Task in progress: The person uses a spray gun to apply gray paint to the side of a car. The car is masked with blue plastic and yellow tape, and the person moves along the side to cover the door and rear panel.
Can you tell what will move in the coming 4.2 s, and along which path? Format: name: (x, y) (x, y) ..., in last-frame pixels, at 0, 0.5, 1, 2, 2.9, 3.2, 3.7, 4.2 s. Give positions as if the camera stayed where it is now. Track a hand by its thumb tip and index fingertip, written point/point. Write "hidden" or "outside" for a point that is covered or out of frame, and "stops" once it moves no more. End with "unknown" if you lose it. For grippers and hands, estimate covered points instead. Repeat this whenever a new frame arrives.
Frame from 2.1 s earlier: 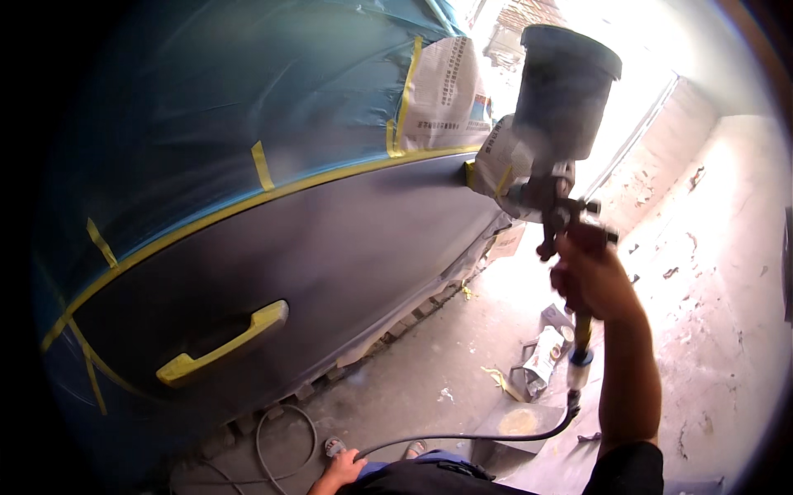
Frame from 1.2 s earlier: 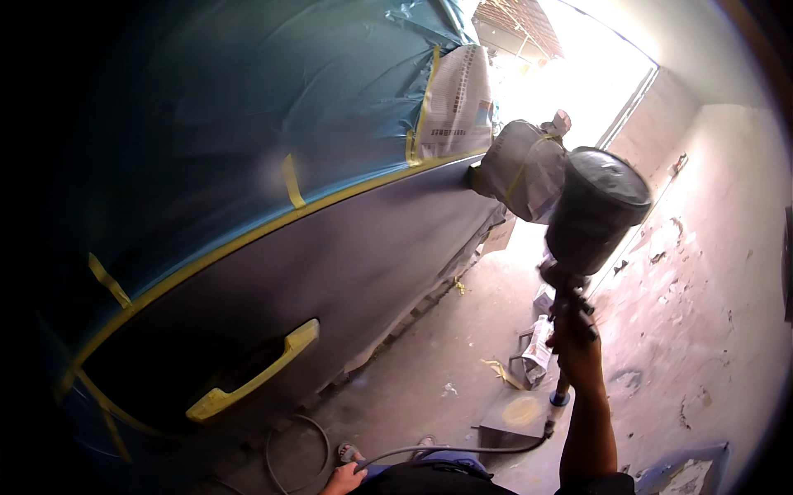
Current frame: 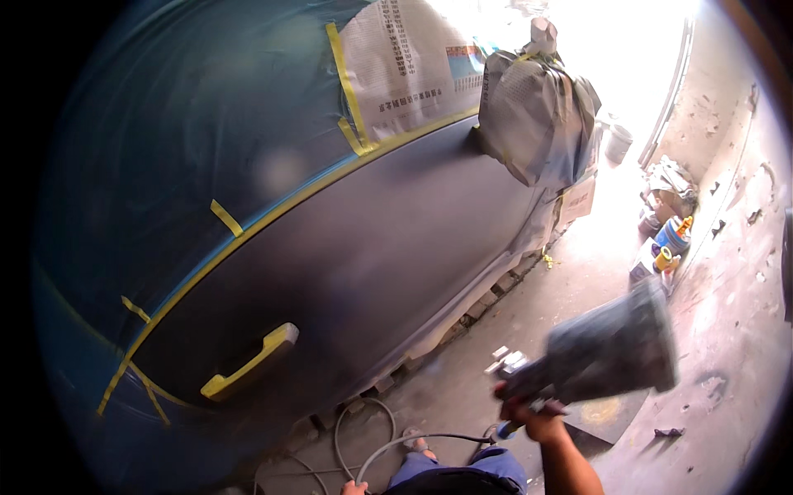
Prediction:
paint spray gun with gray cup: (572, 365) (640, 321) (576, 370) (498, 405) (234, 387) (555, 317) (443, 421) (570, 411)
gray air hose: (403, 439) (423, 455) (435, 479) (410, 482) (435, 471) (439, 481) (398, 493) (416, 483)
left hand: (367, 485)/(359, 490) (403, 493)/outside outside outside outside outside outside outside
right hand: (513, 403)/(507, 396) (608, 350)/(602, 345) (553, 398)/(549, 385) (473, 467)/(462, 456) (330, 490)/(339, 471) (540, 395)/(532, 392) (425, 461)/(425, 458) (532, 438)/(531, 423)

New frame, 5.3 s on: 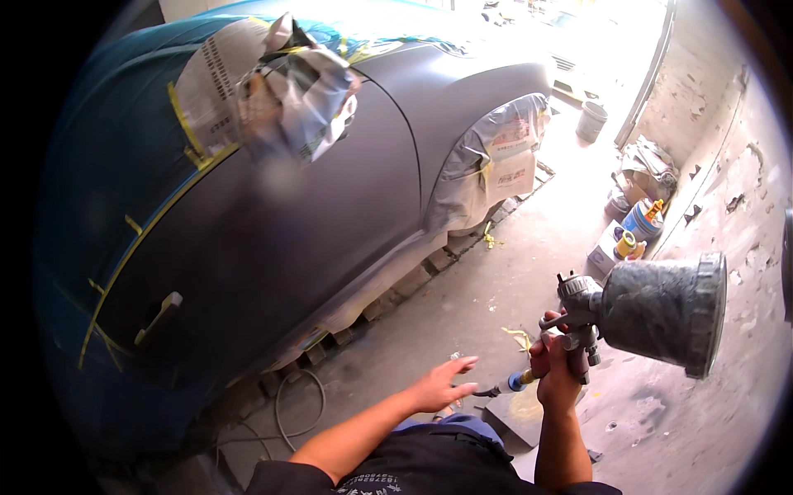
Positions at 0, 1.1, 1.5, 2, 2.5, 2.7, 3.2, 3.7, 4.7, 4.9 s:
paint spray gun with gray cup: (616, 312) (613, 216) (614, 189) (612, 161) (613, 153) (612, 154) (603, 185) (569, 259) (579, 234) (572, 225)
gray air hose: (481, 394) (486, 289) (517, 273) (508, 273) (502, 274) (501, 276) (527, 267) (533, 287) (540, 264) (536, 260)
left hand: (471, 389)/(471, 360) (555, 282)/(553, 275) (575, 260)/(565, 242) (565, 251)/(552, 235) (557, 248)/(544, 233) (558, 250)/(543, 235) (492, 245)/(489, 261) (454, 239)/(446, 249) (459, 181)/(463, 195) (459, 169)/(468, 181)
right hand: (554, 334)/(555, 316) (570, 216)/(559, 229) (580, 204)/(575, 198) (578, 179)/(575, 167) (577, 175)/(571, 163) (575, 177)/(570, 164) (576, 212)/(573, 216) (569, 263)/(564, 258) (574, 253)/(570, 241) (565, 250)/(561, 241)

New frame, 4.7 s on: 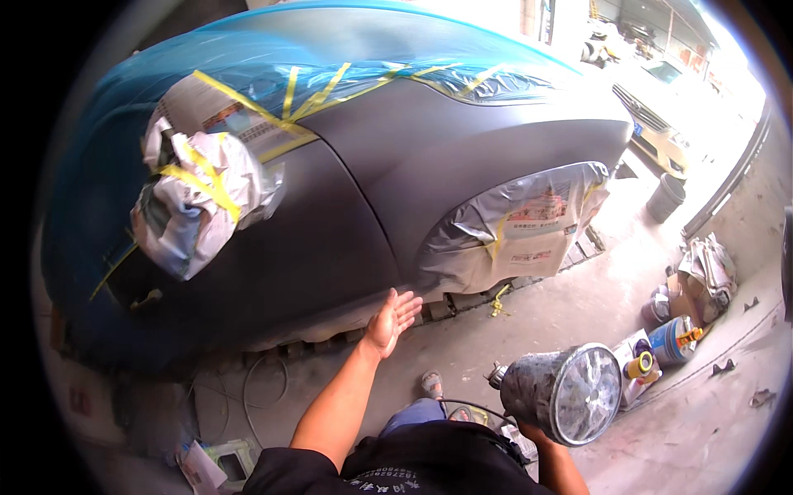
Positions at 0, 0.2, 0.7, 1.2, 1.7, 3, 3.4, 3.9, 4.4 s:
paint spray gun with gray cup: (535, 389) (539, 370) (548, 361) (585, 323) (633, 301) (689, 242) (684, 240) (675, 240) (673, 227)
gray air hose: (465, 403) (469, 393) (477, 370) (540, 343) (591, 316) (664, 256) (663, 251) (652, 240) (654, 235)
left hand: (392, 290)/(413, 295) (407, 270)/(429, 277) (432, 250)/(441, 262) (482, 227)/(484, 229) (538, 212)/(539, 228) (629, 167)/(623, 178) (630, 167)/(621, 176) (626, 161)/(628, 172) (634, 159)/(633, 165)
right hand: (514, 409)/(518, 393) (512, 395)/(514, 383) (535, 371)/(536, 362) (584, 335)/(583, 328) (619, 314)/(618, 308) (680, 250)/(679, 247) (681, 249)/(681, 247) (676, 242)/(675, 242) (674, 232)/(673, 232)

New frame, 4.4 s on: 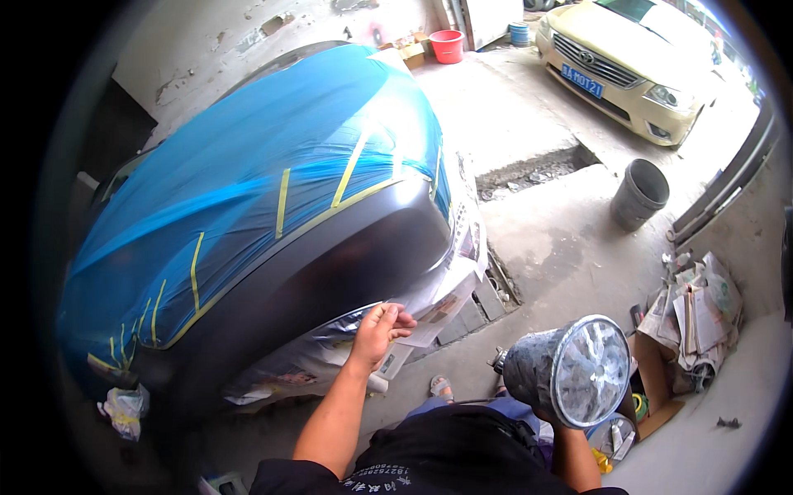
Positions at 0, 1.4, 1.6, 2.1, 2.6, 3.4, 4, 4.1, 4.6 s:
paint spray gun with gray cup: (543, 371) (443, 353) (405, 378) (377, 397) (368, 402) (191, 433) (131, 481) (133, 483) (134, 455)
gray air hose: (471, 402) (392, 445) (360, 457) (350, 473) (357, 482) outside outside outside outside
left hand: (391, 307)/(401, 310) (329, 414)/(340, 406) (297, 417)/(309, 408) (259, 427)/(267, 411) (294, 433)/(306, 429) (339, 475)/(330, 451) outside/(267, 487) outside/(243, 488) (205, 484)/(205, 482)
right hand: (538, 386)/(539, 383) (444, 394)/(442, 392) (409, 418)/(405, 418) (391, 442)/(390, 441) (389, 444)/(384, 442) (231, 474)/(223, 454) outside/(157, 488) outside/(158, 491) (154, 488)/(156, 484)

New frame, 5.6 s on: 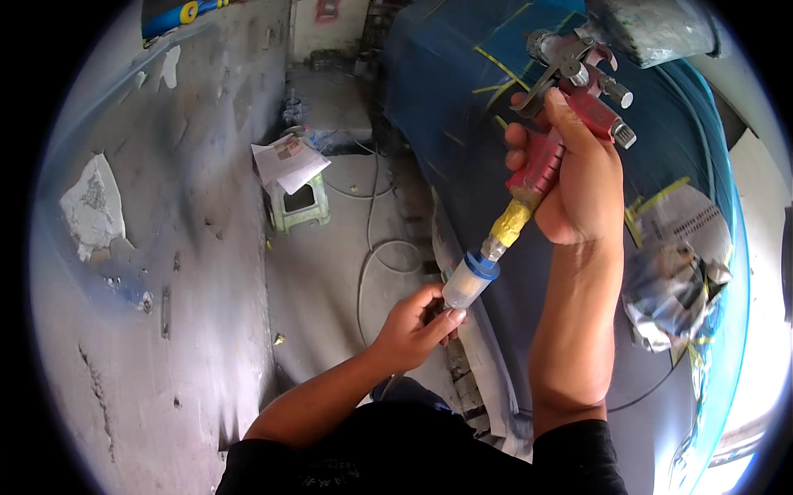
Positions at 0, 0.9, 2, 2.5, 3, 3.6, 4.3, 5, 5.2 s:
paint spray gun with gray cup: (589, 68) outside (463, 11) (505, 43) (594, 2) (414, 348) (385, 277) (384, 320) (384, 300)
gray air hose: (363, 328) (329, 194) (375, 115) (392, 83) (364, 302) (344, 233) (337, 215) (334, 247) (335, 244)
left hand: (457, 314)/(457, 302) (352, 139)/(359, 140) (415, 86)/(424, 92) (385, 184)/(415, 183) (347, 241)/(343, 242) (363, 176)/(360, 176) (352, 169)/(351, 169) (343, 216)/(344, 216) (345, 211)/(348, 211)
right hand: (554, 96)/(533, 104) outside/(374, 0) (424, 35)/(422, 40) (462, 65)/(476, 69) (599, 27)/outside (401, 306)/(415, 322) (383, 248)/(392, 266) (368, 301)/(368, 301) (373, 284)/(377, 284)

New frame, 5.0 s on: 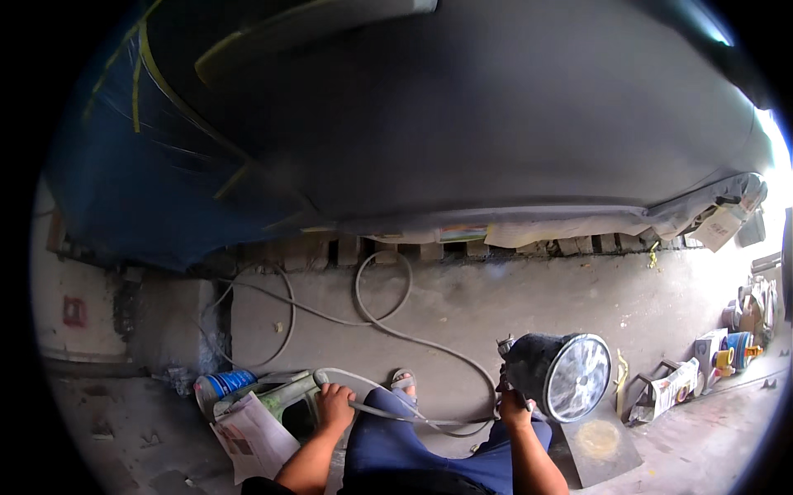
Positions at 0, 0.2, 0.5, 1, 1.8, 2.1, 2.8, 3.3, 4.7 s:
paint spray gun with gray cup: (537, 369) (515, 371) (480, 388) (445, 383) (449, 365) (495, 362) (494, 401) (426, 398) (560, 358)
gray air hose: (403, 418) (395, 414) (367, 418) (320, 399) (301, 402) (309, 401) (314, 403) (311, 414) (426, 417)
left hand: (350, 398)/(350, 397) (338, 389)/(339, 387) (313, 395)/(312, 393) (255, 388)/(254, 386) (255, 398)/(255, 393) (254, 402)/(254, 397) (249, 406)/(248, 401) (253, 411)/(252, 405) (353, 421)/(349, 416)
right hand: (503, 387)/(501, 385) (485, 382)/(485, 374) (448, 392)/(447, 388) (408, 393)/(405, 388) (412, 369)/(413, 365) (453, 362)/(457, 358) (441, 391)/(446, 384) (415, 397)/(416, 387) (522, 364)/(524, 358)

